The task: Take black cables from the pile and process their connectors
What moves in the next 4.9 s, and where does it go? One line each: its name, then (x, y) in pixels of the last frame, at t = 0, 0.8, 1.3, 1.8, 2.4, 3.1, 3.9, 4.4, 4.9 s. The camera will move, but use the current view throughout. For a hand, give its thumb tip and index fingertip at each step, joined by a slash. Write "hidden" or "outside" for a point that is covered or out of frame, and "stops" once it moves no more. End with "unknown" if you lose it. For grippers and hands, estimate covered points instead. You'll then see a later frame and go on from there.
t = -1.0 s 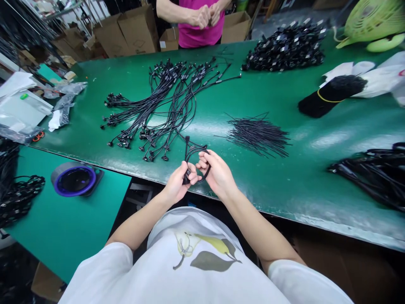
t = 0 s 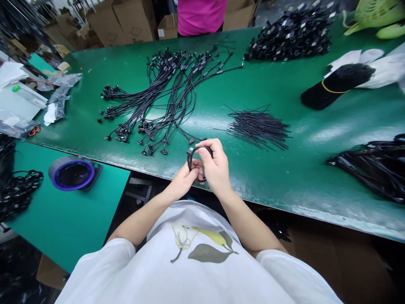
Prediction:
black cable with connectors: (196, 162) (207, 175) (187, 156) (197, 178) (215, 163) (213, 171) (196, 160) (177, 151) (187, 145)
left hand: (202, 168)/(203, 167) (210, 172)/(213, 186) (187, 148)/(192, 149) (198, 199)/(210, 189) (139, 141)/(145, 148) (113, 127)/(117, 130) (163, 153)/(175, 165) (145, 142)/(160, 137) (176, 156)/(184, 153)
right hand: (200, 148)/(195, 148) (220, 136)/(205, 150) (195, 165)/(199, 149) (208, 174)/(197, 165) (262, 182)/(258, 184) (264, 197)/(252, 202) (254, 165)/(248, 160) (209, 162)/(203, 164) (210, 181)/(215, 185)

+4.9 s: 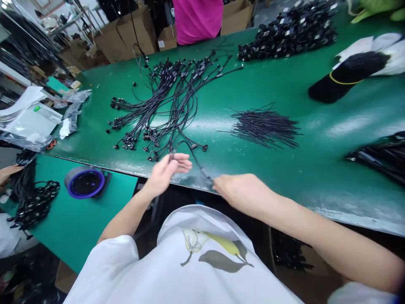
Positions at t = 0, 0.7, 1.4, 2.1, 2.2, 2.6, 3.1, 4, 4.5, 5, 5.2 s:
black cable with connectors: (189, 149) (199, 165) (210, 189) (212, 187) (212, 190) (209, 198) (200, 161) (210, 175) (211, 190) (218, 191) (223, 182)
left hand: (178, 162)/(186, 158) (195, 168)/(196, 180) (212, 190)/(215, 202) (214, 188)/(212, 194) (217, 189)/(213, 197) (222, 188)/(219, 197) (202, 157)/(205, 163) (214, 173)/(209, 182) (223, 183)/(215, 192) (227, 186)/(222, 197) (223, 179)/(219, 190)
right hand: (215, 184)/(221, 189) (209, 157)/(208, 165) (223, 146)/(198, 163) (216, 187)/(222, 190) (221, 185)/(224, 190) (220, 185)/(225, 187) (210, 181)/(203, 174) (220, 174)/(209, 173) (221, 181)/(224, 184) (223, 190)/(224, 190) (231, 176)/(229, 176)

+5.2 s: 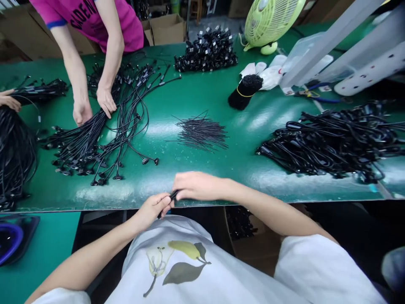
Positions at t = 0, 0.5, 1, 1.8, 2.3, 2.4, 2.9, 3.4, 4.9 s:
black cable with connectors: (172, 197) (150, 178) (166, 176) (147, 171) (140, 190) (133, 189) (149, 177) (160, 172) hidden
black twist tie: hidden hidden hidden (146, 171) (140, 188) (142, 186) (150, 179) hidden hidden
left hand: (170, 194)/(170, 205) (151, 182)/(157, 184) (162, 186)/(167, 182) (146, 178)/(155, 170) (119, 173)/(150, 184) (118, 176)/(146, 191) (150, 181)/(157, 173) (165, 181)/(169, 176) (127, 144)/(125, 140)
right hand: (177, 189)/(177, 188) (205, 123)/(203, 125) (163, 198)/(157, 194) (149, 181)/(152, 184) (146, 188)/(150, 192) (149, 184)/(153, 189) (152, 178)/(156, 187) (161, 170)/(156, 157) (244, 131)/(239, 129)

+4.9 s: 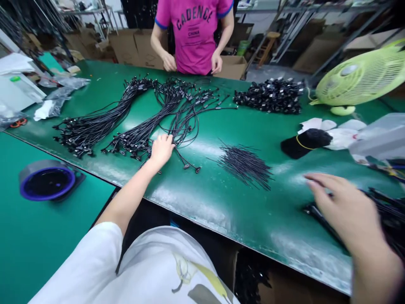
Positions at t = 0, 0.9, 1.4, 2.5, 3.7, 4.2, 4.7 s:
black cable with connectors: hidden (190, 119) (211, 202) (187, 198) (197, 210) (207, 214) (203, 226)
left hand: (174, 147)/(173, 142) (140, 152)/(142, 163) (198, 204)/(200, 215) (167, 170)/(176, 171) (197, 219)/(187, 226) (205, 217)/(200, 227) (206, 226)/(196, 232)
right hand: (307, 182)/(298, 177) (261, 120)/(261, 98) (211, 201)/(219, 202) (216, 223)/(219, 233) (213, 189)/(195, 193) (215, 189)/(207, 198) (208, 225)/(209, 228)

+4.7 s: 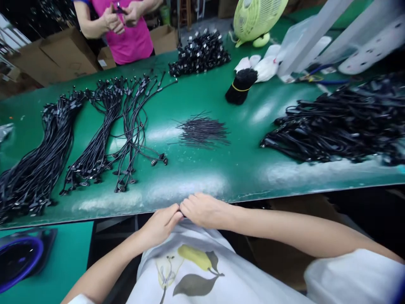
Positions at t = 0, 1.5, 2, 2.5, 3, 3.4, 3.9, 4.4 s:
black cable with connectors: (182, 212) (175, 180) (175, 174) (171, 175) (170, 203) (164, 166) (158, 202) (156, 190)
black twist tie: hidden hidden (167, 180) (163, 185) (159, 191) (155, 196) (151, 202) (153, 193)
left hand: (182, 211)/(179, 221) (168, 188)/(174, 178) (166, 186)/(172, 171) (163, 186)/(169, 176) (169, 204)/(170, 207) (163, 188)/(161, 169) (137, 185)/(160, 192) (151, 192)/(163, 184)
right hand: (186, 209)/(189, 210) (190, 146)/(190, 148) (171, 176)/(169, 180) (167, 194)/(166, 192) (168, 209)/(170, 203) (162, 183)/(165, 185) (154, 200)/(161, 204) (154, 195)/(159, 200)

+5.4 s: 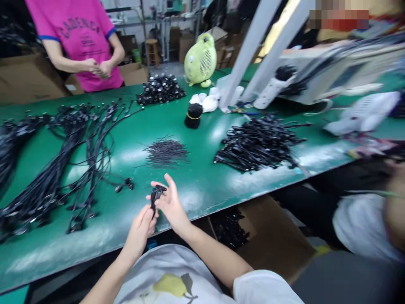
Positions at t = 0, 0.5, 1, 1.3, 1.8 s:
black cable with connectors: (156, 198) (174, 169) (190, 144) (200, 128) (200, 128)
left hand: (158, 206)/(160, 216) (161, 213)/(164, 211) (151, 212)/(149, 203) (117, 222)/(119, 220) (111, 231)/(113, 227)
right hand: (154, 201)/(162, 178) (278, 107)/(289, 105) unknown

